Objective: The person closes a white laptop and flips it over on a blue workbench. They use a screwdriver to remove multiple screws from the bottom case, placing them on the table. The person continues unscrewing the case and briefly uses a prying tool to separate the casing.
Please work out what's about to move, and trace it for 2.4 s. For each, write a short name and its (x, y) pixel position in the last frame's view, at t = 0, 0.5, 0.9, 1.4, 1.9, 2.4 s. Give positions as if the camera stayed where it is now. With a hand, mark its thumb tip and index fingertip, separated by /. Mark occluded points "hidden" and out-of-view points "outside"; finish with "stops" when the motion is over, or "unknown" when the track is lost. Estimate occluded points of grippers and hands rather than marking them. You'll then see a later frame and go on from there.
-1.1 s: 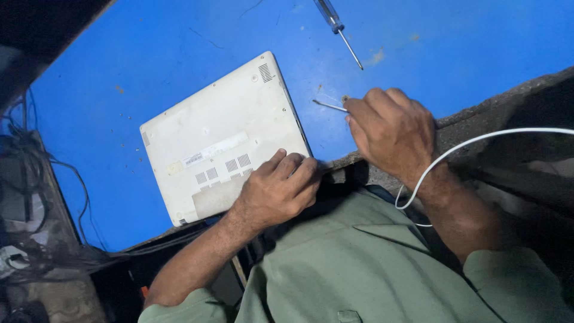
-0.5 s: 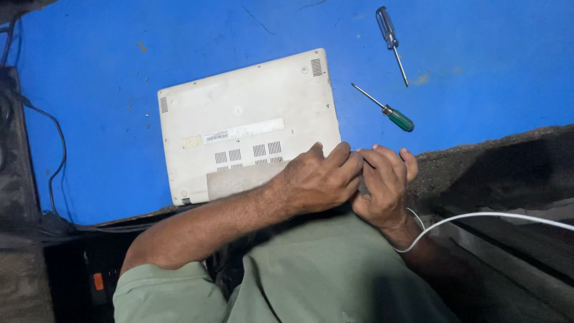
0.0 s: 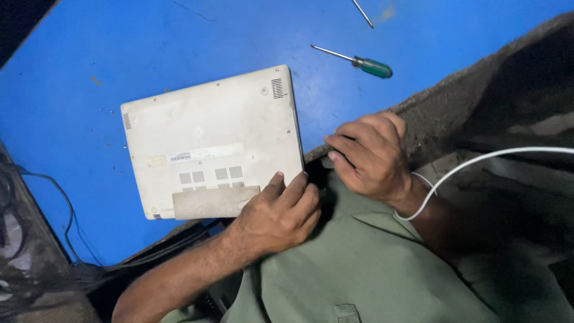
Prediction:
green-handled screwdriver: (355, 61) (355, 61) (355, 61) (355, 61) (355, 61) (338, 71)
left hand: (312, 210)/(307, 199) (314, 202)/(309, 196) (306, 209)/(301, 187) (168, 152)/(121, 140) (175, 149)/(126, 133) (168, 148)/(120, 133)
right hand: (331, 152)/(328, 140) (311, 155)/(307, 133) (304, 150)/(298, 117) (309, 157)/(299, 122) (313, 169)/(302, 126) (340, 79)/(346, 71)

